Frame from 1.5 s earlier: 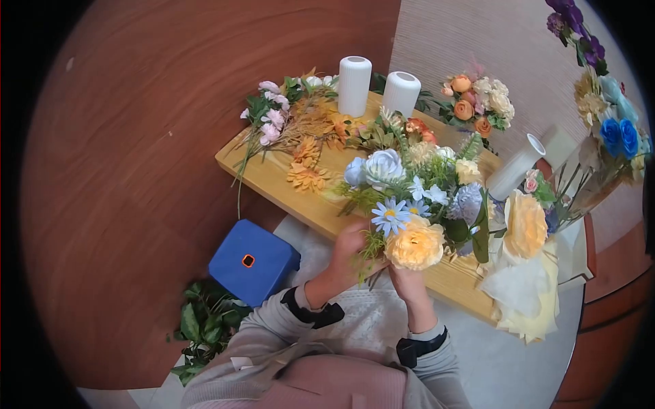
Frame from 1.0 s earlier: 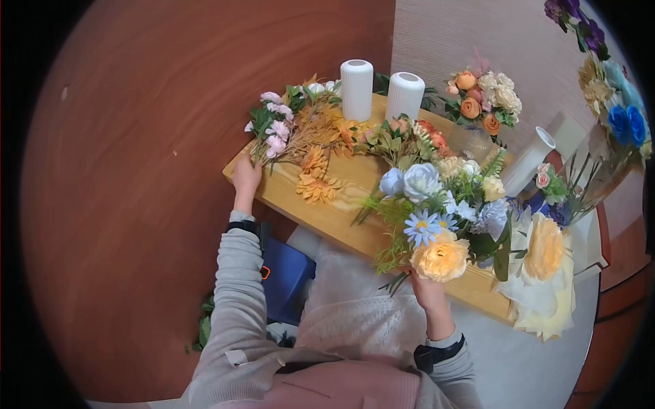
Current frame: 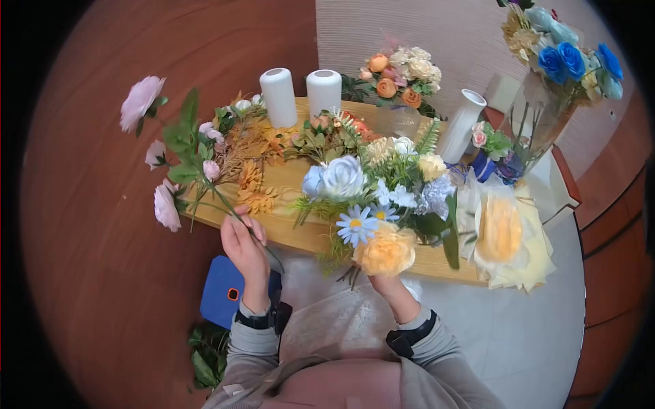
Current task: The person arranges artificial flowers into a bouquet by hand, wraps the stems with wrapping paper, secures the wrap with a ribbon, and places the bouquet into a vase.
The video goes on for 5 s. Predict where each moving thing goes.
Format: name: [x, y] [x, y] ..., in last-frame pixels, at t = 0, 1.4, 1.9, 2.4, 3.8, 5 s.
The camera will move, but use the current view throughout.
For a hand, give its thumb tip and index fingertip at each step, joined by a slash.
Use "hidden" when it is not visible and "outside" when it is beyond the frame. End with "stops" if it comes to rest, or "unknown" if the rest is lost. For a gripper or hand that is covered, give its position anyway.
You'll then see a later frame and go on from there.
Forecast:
mixed pastel bouquet: [389, 204] [392, 229] [402, 222] [378, 197] [382, 218] [392, 207]
pink peony stem: [174, 153] [367, 180] [394, 166] [382, 109] [427, 122] [449, 123]
pink peony stem: [211, 153] [211, 153] [211, 153] [211, 153] [211, 153] [192, 169]
left hand: [235, 218]/[245, 208] [346, 259]/[346, 244] [352, 268]/[347, 240] [349, 257]/[352, 239] [351, 271]/[351, 239] [194, 202]/[187, 202]
right hand: [361, 246]/[357, 227] [370, 284]/[367, 267] [357, 274]/[357, 253] [353, 239]/[349, 223] [365, 296]/[365, 278] [356, 268]/[356, 246]

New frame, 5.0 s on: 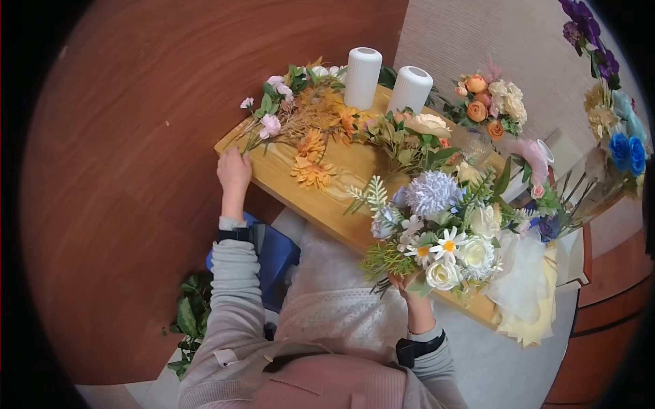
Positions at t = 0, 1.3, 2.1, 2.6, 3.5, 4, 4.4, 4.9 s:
mixed pastel bouquet: [440, 225] [479, 227] [457, 238] [472, 228] [454, 237] [436, 234] [453, 239] [445, 218]
pink peony stem: [524, 169] [544, 209] [533, 218] [541, 211] [533, 216] [524, 218] [535, 243] [519, 200]
pink peony stem: [263, 118] [375, 172] [446, 201] [493, 220] [455, 211] [406, 176] [438, 191] [419, 165]
left hand: [246, 152]/[237, 150] [371, 253]/[371, 241] [393, 276]/[391, 256] [403, 279]/[411, 253] [394, 279]/[391, 253] [397, 285]/[404, 266] [372, 270]/[378, 254] [273, 117]/[267, 119]
right hand: [386, 272]/[393, 250] [427, 249]/[424, 256] [398, 261]/[398, 236] [406, 282]/[412, 253] [416, 284]/[420, 257] [431, 291]/[433, 265] [423, 303]/[422, 279] [413, 273]/[410, 251]

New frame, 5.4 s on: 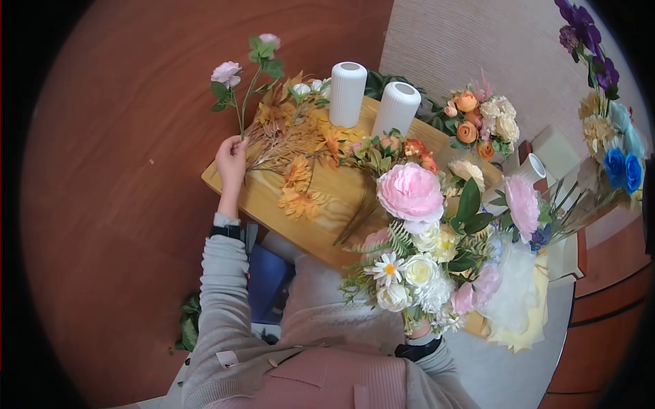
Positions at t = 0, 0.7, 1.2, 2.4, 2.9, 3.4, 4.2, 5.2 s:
mixed pastel bouquet: [435, 251] [445, 283] [443, 281] [447, 262] [458, 269] [455, 253] [458, 257] [468, 231]
pink peony stem: [505, 225] [525, 288] [528, 287] [527, 298] [537, 302] [532, 273] [544, 278] [550, 236]
pink peony stem: [407, 202] [401, 257] [408, 234] [424, 242] [454, 270] [443, 212] [455, 215] [473, 187]
pink peony stem: [244, 80] [374, 126] [386, 138] [438, 181] [468, 210] [460, 169] [474, 177] [474, 155]
white flower stem: [304, 91] [304, 91] [304, 91] [304, 91] [304, 91] [304, 91] [304, 91] [304, 76]
left hand: [247, 140]/[243, 139] [347, 227]/[341, 224] [380, 264]/[374, 257] [355, 300]/[362, 291] [383, 294]/[389, 282] [390, 316]/[399, 297] [369, 313]/[381, 295] [292, 104]/[287, 104]
right hand: [403, 300]/[400, 280] [420, 296]/[423, 274] [444, 324]/[449, 303] [430, 312]/[434, 293] [428, 295]/[432, 275] [418, 303]/[422, 284] [418, 309]/[419, 293] [423, 311]/[424, 297]

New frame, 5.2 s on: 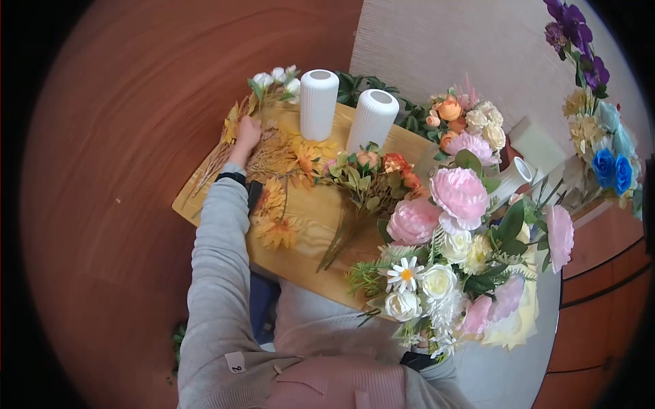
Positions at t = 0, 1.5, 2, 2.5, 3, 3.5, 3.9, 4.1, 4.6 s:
mixed pastel bouquet: [455, 245] [472, 239] [469, 214] [452, 185] [454, 182] [447, 185] [452, 193] [452, 194] [452, 202]
pink peony stem: [540, 245] [497, 189] [494, 136] [469, 111] [467, 103] [466, 101] [469, 104] [462, 110] [453, 114]
white flower stem: [271, 87] [323, 230] [419, 238] [508, 300] [500, 216] [492, 212] [491, 211] [495, 212] [482, 232]
left hand: [260, 119]/[254, 119] [341, 294]/[333, 290] [388, 319]/[380, 310] [419, 312]/[415, 304] [408, 287]/[403, 282] [404, 283]/[398, 283] [400, 282]/[396, 282] [396, 283]/[392, 283] [424, 298]/[439, 282]
right hand: [415, 329]/[415, 316] [415, 245]/[418, 228] [411, 266]/[421, 240] [409, 302]/[414, 289] [402, 262]/[410, 244] [394, 278]/[400, 252] [404, 275]/[407, 248] [408, 270]/[412, 248] [392, 285]/[390, 263]

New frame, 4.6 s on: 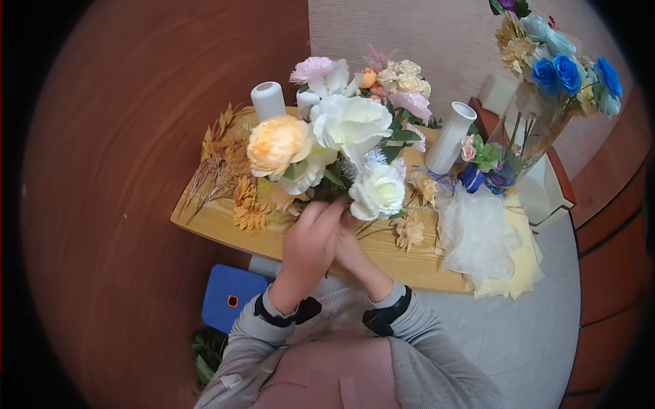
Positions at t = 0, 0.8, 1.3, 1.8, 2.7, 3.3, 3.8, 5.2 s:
mixed pastel bouquet: [343, 138] [350, 147] [334, 161] [352, 182] [350, 187] [346, 181] [318, 187] [500, 188]
pink peony stem: [313, 75] [325, 77] [283, 83] [282, 102] [318, 150] [326, 146] [283, 159] [562, 155]
white flower stem: [348, 143] [363, 142] [312, 161] [321, 188] [401, 121] [377, 113] [334, 120] hidden
beige dahlia stem: [412, 215] [412, 215] [412, 215] [412, 215] [412, 215] [412, 215] [412, 215] [412, 172]
left hand: [336, 221]/[340, 201] [349, 218]/[341, 200] [354, 237]/[328, 200] [354, 252]/[340, 221] [330, 248]/[339, 241] [301, 246]/[315, 239] [302, 262]/[318, 255] [363, 217]/[365, 214]
right hand: [320, 223]/[318, 206] [322, 224]/[321, 207] [323, 246]/[324, 218] [352, 253]/[352, 229] [361, 251]/[359, 230] [355, 254]/[355, 247] [349, 243]/[342, 246] [464, 225]/[454, 225]

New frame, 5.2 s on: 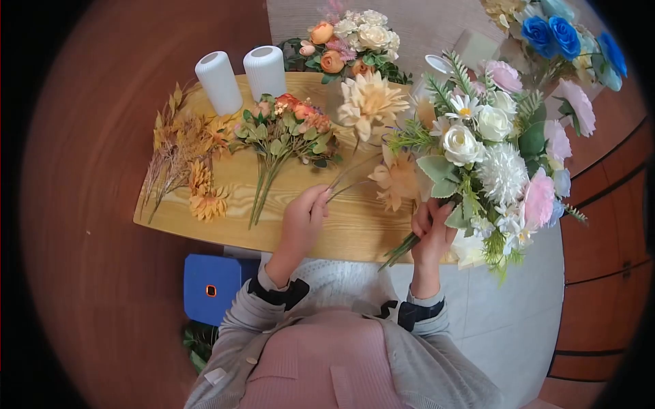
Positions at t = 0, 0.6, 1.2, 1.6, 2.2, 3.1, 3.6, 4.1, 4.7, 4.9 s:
mixed pastel bouquet: [491, 158] [480, 138] [430, 116] [418, 112] [422, 118] [432, 128] [440, 134] [407, 137] [385, 134] [371, 133]
pink peony stem: [568, 128] [555, 104] [479, 73] [477, 63] [502, 68] [514, 81] [517, 94] [457, 83] [409, 82] [385, 87]
pink peony stem: hidden hidden [393, 81] [383, 98] [396, 96] [404, 99] [405, 108] hidden hidden hidden
pink peony stem: hidden hidden [410, 45] [395, 47] [408, 42] [422, 53] [427, 65] hidden hidden hidden
beige dahlia stem: [381, 138] [244, 125] [237, 142] [231, 134] [154, 149] [177, 166] stops
orange flower bunch with green leaves: [283, 135] [283, 135] [283, 135] [283, 135] [283, 135] [273, 130] [186, 108] [169, 142] [156, 129] [163, 133]
left hand: [325, 195]/[328, 191] [279, 205]/[281, 203] [296, 208]/[301, 204] [280, 218]/[276, 207] [175, 211]/[179, 207] [271, 181]/[258, 175] [194, 165]/[189, 162] [175, 184]/[162, 174] [154, 158]/[141, 147] [166, 164]/[155, 150]
right hand: [448, 202]/[435, 202] [419, 193]/[410, 210] [397, 192]/[372, 188] [392, 201]/[366, 194] [399, 205]/[379, 198] [400, 198]/[392, 203] [416, 204]/[402, 203] [401, 216]/[396, 204] [395, 249]/[391, 233] [381, 251]/[377, 234]

